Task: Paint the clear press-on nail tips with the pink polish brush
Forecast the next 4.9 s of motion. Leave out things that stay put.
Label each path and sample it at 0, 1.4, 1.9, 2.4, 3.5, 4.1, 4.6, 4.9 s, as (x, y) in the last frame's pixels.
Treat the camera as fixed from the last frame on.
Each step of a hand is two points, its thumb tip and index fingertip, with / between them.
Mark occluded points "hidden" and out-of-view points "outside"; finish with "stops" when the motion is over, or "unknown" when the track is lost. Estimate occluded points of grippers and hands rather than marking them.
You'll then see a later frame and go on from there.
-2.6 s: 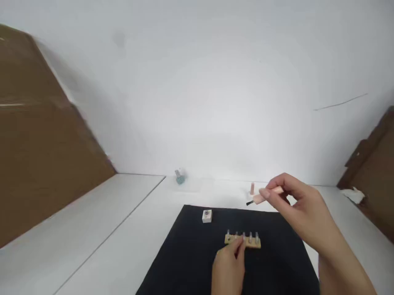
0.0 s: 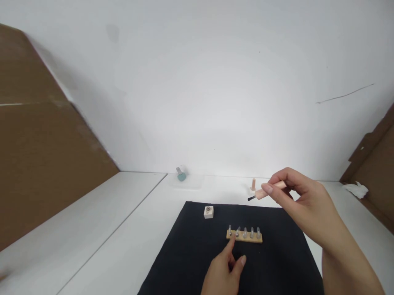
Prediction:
pink polish brush cap: (268, 190) (264, 220) (278, 226) (252, 251) (213, 204) (210, 203) stops
left hand: (239, 256)/(234, 235) (220, 246)/(227, 243) (223, 247)/(226, 231) (204, 286)/(206, 290) (207, 219)/(210, 210) stops
right hand: (264, 182)/(269, 192) (258, 215)/(264, 224) (274, 226)/(278, 229) (251, 241)/(252, 248) (211, 201)/(211, 203) (205, 203)/(208, 199) (206, 203)/(209, 200) (208, 206)/(203, 196)

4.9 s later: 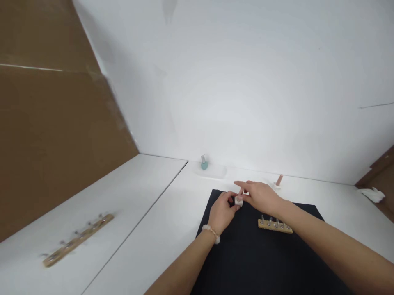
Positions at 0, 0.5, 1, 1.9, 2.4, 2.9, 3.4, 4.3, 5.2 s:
wooden stand with clear nail tips: (275, 226) (275, 226) (274, 225) (274, 225) (274, 225) (274, 225) (274, 225) (285, 230) (299, 252)
left hand: (237, 206)/(238, 196) (256, 228)/(256, 216) (256, 228)/(260, 226) (256, 228)/(260, 226) (256, 228)/(260, 227) (256, 227)/(260, 227) (256, 227)/(261, 227) (287, 244)/(271, 241) (302, 267)/(280, 259)
right hand: (242, 194)/(235, 185) (289, 253)/(281, 235) (268, 247)/(268, 225) (269, 250)/(268, 226) (269, 250)/(267, 227) (270, 247)/(261, 225) (275, 245)/(263, 227) (293, 239)/(282, 234) (297, 256)/(289, 250)

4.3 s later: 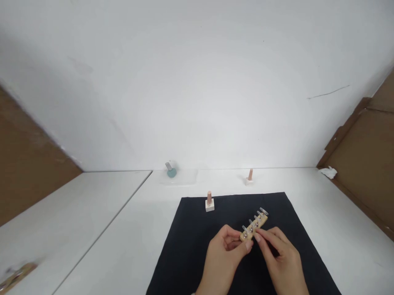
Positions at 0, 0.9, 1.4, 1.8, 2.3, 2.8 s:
wooden stand with clear nail tips: (254, 226) (264, 248) (229, 258) (190, 267) (193, 277) outside
pink polish brush cap: (209, 197) (209, 197) (209, 197) (210, 197) (226, 189) (221, 254)
left hand: (254, 241)/(241, 241) (261, 266)/(245, 260) (219, 276)/(206, 269) (179, 280)/(170, 271) (179, 283)/(173, 272) outside/(187, 282)
right hand: (258, 235)/(251, 230) (260, 254)/(255, 248) (295, 217)/(293, 209) (206, 201)/(205, 199) (220, 186)/(223, 184) (209, 256)/(220, 247)

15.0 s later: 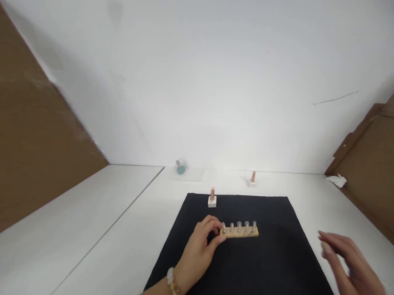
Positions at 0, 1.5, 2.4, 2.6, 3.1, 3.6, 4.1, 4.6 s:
pink polish brush cap: (253, 176) (241, 195) (251, 190) (251, 182) (263, 177) (274, 173) (290, 167) (288, 168)
square white nail polish bottle: (252, 184) (239, 202) (242, 198) (240, 191) (245, 196) (245, 198) (249, 203) (253, 202)
left hand: (223, 233)/(225, 235) (211, 210)/(212, 205) (247, 199)/(247, 200) (246, 197)/(246, 192) (248, 204)/(248, 196) (248, 206)/(245, 199) (246, 210)/(246, 196) unknown
right hand: (326, 252)/(319, 237) (243, 199)/(241, 185) (250, 188)/(249, 196) (250, 179)/(250, 187) (263, 175)/(260, 186) (275, 166)/(271, 178) (292, 159)/(286, 170) (292, 161)/(288, 170)

